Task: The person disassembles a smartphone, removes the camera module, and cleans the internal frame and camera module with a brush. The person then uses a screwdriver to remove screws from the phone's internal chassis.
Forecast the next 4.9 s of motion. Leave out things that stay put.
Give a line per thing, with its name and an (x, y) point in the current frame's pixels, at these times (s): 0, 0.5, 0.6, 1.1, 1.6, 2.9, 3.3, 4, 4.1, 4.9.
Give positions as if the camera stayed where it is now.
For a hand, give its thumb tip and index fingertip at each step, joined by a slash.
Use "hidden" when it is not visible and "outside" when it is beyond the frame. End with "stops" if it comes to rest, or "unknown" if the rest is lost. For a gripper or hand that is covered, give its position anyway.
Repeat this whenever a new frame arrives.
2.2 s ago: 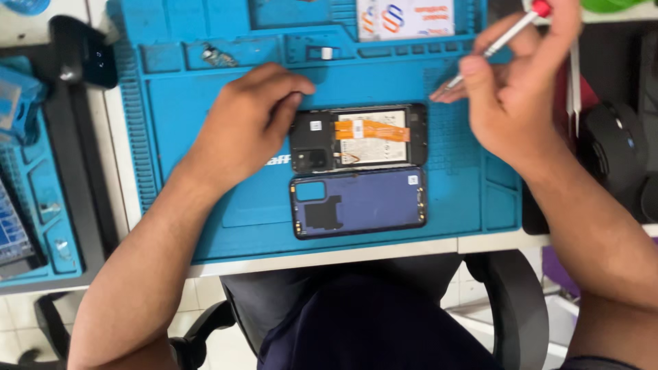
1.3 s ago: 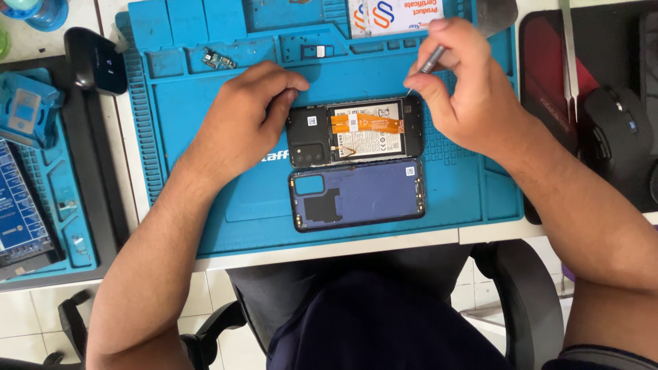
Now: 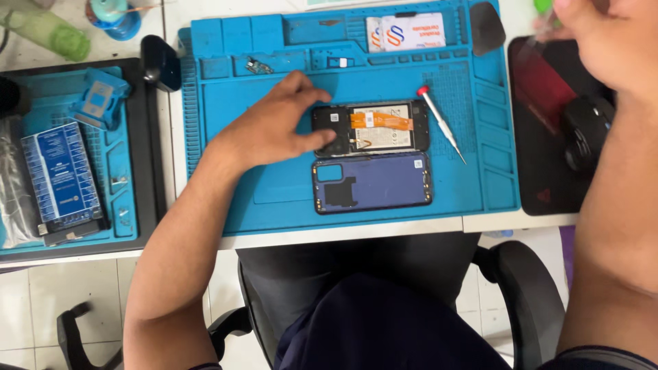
red-capped silver screwdriver: (440, 121) (440, 121) (440, 121) (440, 121) (440, 121) (449, 73) (344, 39) (335, 75) (338, 67) (327, 64)
metal tweezers: (542, 33) (350, 33) (354, 33) (360, 32) (374, 32) (520, 69) stops
left hand: (330, 138)/(326, 98) (327, 163)/(327, 102) (325, 162)/(323, 102) (327, 127)/(330, 104) stops
right hand: (555, 4)/(539, 4) (346, 28)/(351, 18) (345, 35)/(353, 20) (351, 70)/(357, 26) (358, 79)/(362, 50) (460, 86)/(464, 74) (352, 75)/outside (337, 103)/(340, 68) (339, 93)/(345, 47) (336, 82)/(338, 57)

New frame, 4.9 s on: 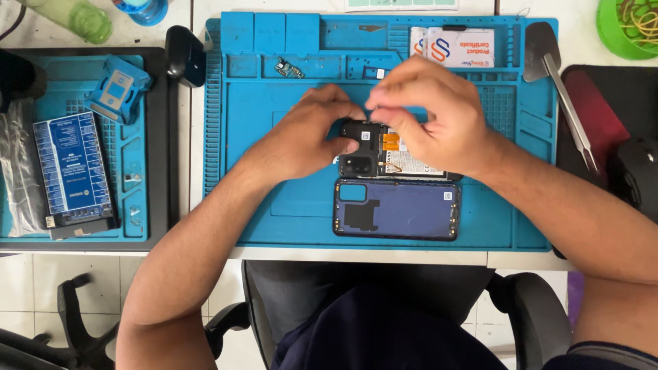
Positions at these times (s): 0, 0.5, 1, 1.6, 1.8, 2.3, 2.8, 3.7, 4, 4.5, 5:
red-capped silver screwdriver: (372, 107) (382, 95) (376, 99) (377, 104) (376, 100) (374, 101) (374, 98) (406, 61) (459, 86) (489, 123) (489, 123)
left hand: (356, 149)/(366, 116) (354, 144)/(365, 114) (353, 127)/(359, 114) (356, 130)/(359, 117) (340, 105)/(353, 105) (349, 124)/(358, 117) (348, 121)/(357, 111) (352, 113)/(356, 108) (338, 69)/(338, 68) (339, 68)/(347, 54) (354, 165)/(349, 113)
right hand: (371, 111)/(379, 91) (375, 102)/(375, 80) (380, 104)/(377, 78) (369, 108)/(372, 88) (379, 104)/(374, 77) (378, 105)/(369, 79) (366, 116)/(372, 67) (389, 76)/(430, 15) (442, 79)/(448, 76) (511, 129)/(511, 76) (559, 121)/(593, 92)

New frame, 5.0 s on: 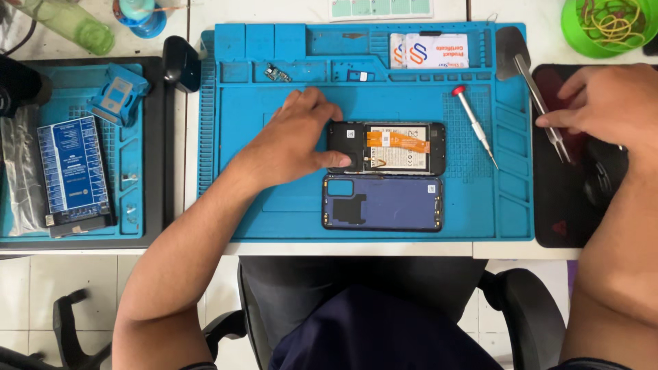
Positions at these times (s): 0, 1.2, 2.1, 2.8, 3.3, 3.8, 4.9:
metal tweezers: (542, 107) (408, 68) (395, 68) (401, 70) (390, 75) (301, 119) (243, 96)
opened smartphone body: (387, 148) (390, 151) (391, 152) (387, 152) (389, 153) (385, 161) (391, 151)
black motherboard cover plate: (347, 146) (350, 150) (349, 153) (348, 151) (348, 153) (346, 159) (349, 150)
left hand: (345, 167)/(339, 119) (344, 155)/(341, 132) (345, 154)/(362, 134) (334, 181)/(341, 117) (336, 179)/(338, 125) (337, 181)/(334, 123) (336, 179)/(326, 130)
right hand: (540, 124)/(569, 96) (391, 106)/(403, 93) (390, 93)/(394, 87) (387, 102)/(397, 91) (389, 92)/(393, 84) (324, 143)/(324, 133) (296, 126)/(300, 119)

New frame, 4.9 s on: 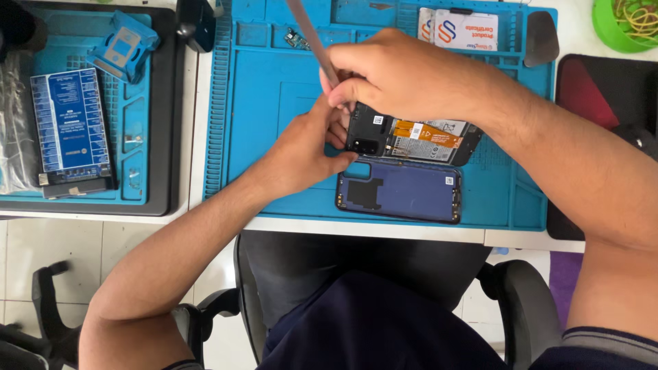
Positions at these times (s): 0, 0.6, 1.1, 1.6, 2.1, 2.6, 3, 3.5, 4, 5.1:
metal tweezers: (317, 46) (310, 84) (295, 105) (292, 56) (302, 97) (301, 107) (290, 99) (313, 55) (434, 73) (519, 48)
blue phone back cover: (399, 190) (399, 190) (399, 190) (399, 190) (399, 190) (399, 190) (399, 190) (399, 190) (399, 190) (350, 152)
black motherboard cover plate: (369, 131) (368, 135) (367, 141) (370, 132) (368, 136) (368, 143) (367, 141) (373, 132) (375, 125) (418, 99)
left hand: (355, 159)/(350, 107) (354, 159)/(340, 105) (354, 161)/(351, 140) (354, 159)/(347, 102) (356, 159)/(344, 124) (356, 161)/(355, 142) (355, 160)/(352, 135) (357, 159)/(348, 102) (358, 161)/(369, 92) (380, 96)/(411, 77)
right hand: (328, 97)/(331, 91) (333, 115)/(340, 105) (338, 115)/(337, 114) (318, 95)/(337, 94) (340, 106)/(331, 112) (335, 126)/(333, 114) (337, 113)/(339, 107) (324, 90)/(337, 89) (437, 100)/(437, 83) (522, 36)/(492, 59)

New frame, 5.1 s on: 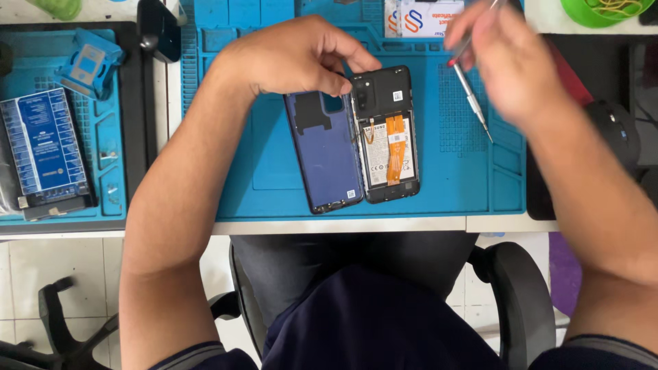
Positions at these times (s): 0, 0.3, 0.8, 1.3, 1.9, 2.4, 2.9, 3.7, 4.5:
metal tweezers: (475, 33) (434, 21) (443, 35) (434, 34) (413, 24) (409, 24) (414, 41) (483, 23) (493, 44)
black motherboard cover plate: (381, 92) (382, 94) (389, 101) (392, 93) (392, 93) (392, 93) (392, 101) (306, 59) (286, 64)
left hand: (346, 93)/(375, 71) (348, 96)/(377, 75) (359, 95)/(385, 79) (355, 95)/(368, 71) (385, 193)/(408, 176) (386, 137)/(394, 93) (374, 98)/(379, 81) (278, 34)/(285, 34) (250, 49)/(257, 36)
right hand: (476, 21)/(452, 46) (422, 30)/(422, 27) (422, 56)/(427, 40) (416, 59)/(419, 52) (402, 61)/(397, 51) (403, 56)/(401, 41) (422, 73)/(419, 71) (504, 46)/(509, 33) (389, 116)/(380, 111)

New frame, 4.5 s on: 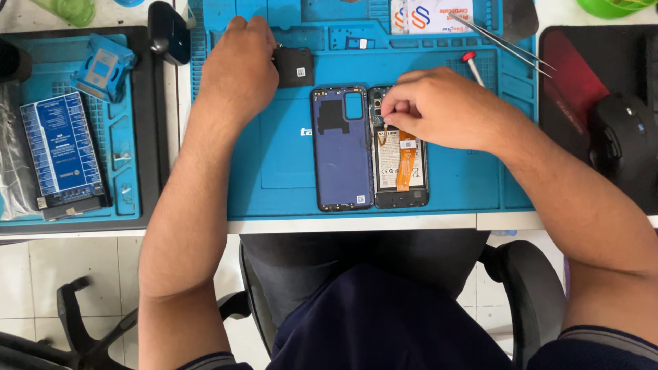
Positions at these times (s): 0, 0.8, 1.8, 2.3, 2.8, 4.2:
blue phone back cover: (341, 149) (341, 149) (341, 149) (341, 149) (341, 149) (317, 41)
black motherboard cover plate: (293, 68) (296, 69) (300, 72) (296, 69) (303, 74) (265, 55)
left hand: (257, 54)/(264, 41) (297, 76)/(280, 45) (295, 95)/(307, 50) (290, 90)/(302, 52) (298, 105)/(299, 33) outside
right hand: (397, 119)/(388, 114) (407, 105)/(409, 96) (377, 124)/(396, 82) (378, 122)/(396, 81) (380, 121)/(396, 83) (398, 94)/(390, 68)

